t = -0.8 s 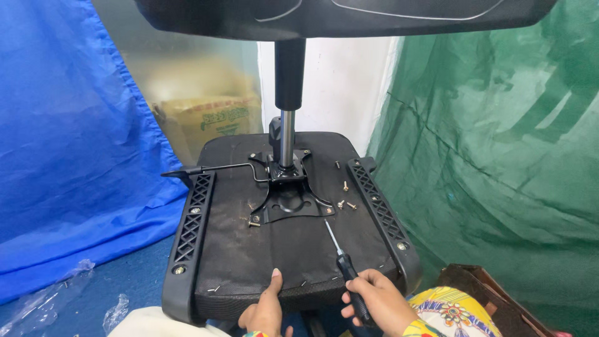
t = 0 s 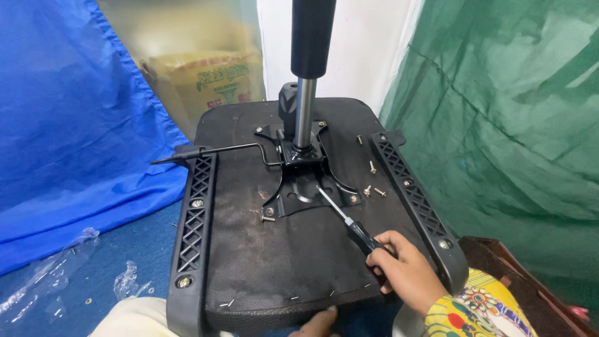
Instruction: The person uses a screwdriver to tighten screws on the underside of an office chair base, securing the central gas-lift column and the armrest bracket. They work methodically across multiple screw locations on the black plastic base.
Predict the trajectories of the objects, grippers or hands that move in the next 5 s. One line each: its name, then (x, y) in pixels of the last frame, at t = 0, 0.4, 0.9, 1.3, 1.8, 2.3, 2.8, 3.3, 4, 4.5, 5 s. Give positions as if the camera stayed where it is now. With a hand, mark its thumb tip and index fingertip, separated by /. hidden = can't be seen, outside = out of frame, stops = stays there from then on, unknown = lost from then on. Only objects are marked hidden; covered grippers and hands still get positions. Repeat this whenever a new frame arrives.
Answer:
black-handled screwdriver: (357, 233) (354, 247) (347, 246) (347, 246) (347, 246) (347, 246) (347, 246) (347, 246) (349, 244) (368, 240) (377, 215)
black office chair: (304, 198) (312, 205) (312, 205) (312, 205) (312, 205) (312, 205) (312, 205) (312, 205) (312, 205) (315, 208) (314, 200)
silver screw: (373, 168) (373, 168) (373, 168) (373, 178) (371, 177) (338, 206) (320, 204) (273, 219) (280, 218) stops
left hand: (327, 307)/(322, 295) (290, 242)/(273, 222) (278, 236)/(274, 236) (276, 236)/(272, 216) (280, 243)/(279, 221) (283, 247)/(280, 223) (281, 241)/(276, 217) (280, 238)/(274, 217) (279, 237)/(276, 212) (267, 234)/(234, 199) (289, 265)/(228, 227)
right hand: (370, 255)/(369, 250) (361, 265)/(371, 264) (375, 197)/(379, 186) (379, 188)/(377, 183) (383, 180)/(380, 175) (351, 209)/(347, 206) (338, 207)/(337, 201) (290, 212)/(291, 202) (356, 269)/(375, 239) (383, 264)/(384, 257) (391, 236)/(392, 228)

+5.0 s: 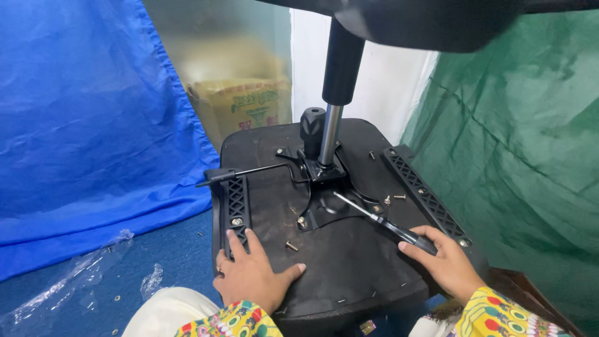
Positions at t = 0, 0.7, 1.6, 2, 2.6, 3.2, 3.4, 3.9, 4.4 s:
black-handled screwdriver: (387, 225) (394, 209) (360, 195) (350, 192) (332, 187) (322, 183) (324, 182) (328, 185) (323, 186)
black office chair: (328, 208) (317, 209) (310, 210) stops
left hand: (301, 269)/(244, 230) (321, 285)/(293, 247) (315, 235)/(309, 230) (314, 235)/(311, 228) (313, 236)/(312, 228) (313, 238)/(312, 226) (313, 240)/(312, 228) (315, 247)/(314, 230) (313, 237)/(311, 233)
right hand: (401, 246)/(403, 238) (422, 215)/(440, 202) (374, 192)/(405, 151) (358, 187)/(382, 146) (337, 181)/(353, 133) (336, 156)/(332, 119) (330, 158)/(325, 134) (337, 157)/(332, 134) (323, 178)/(324, 135)

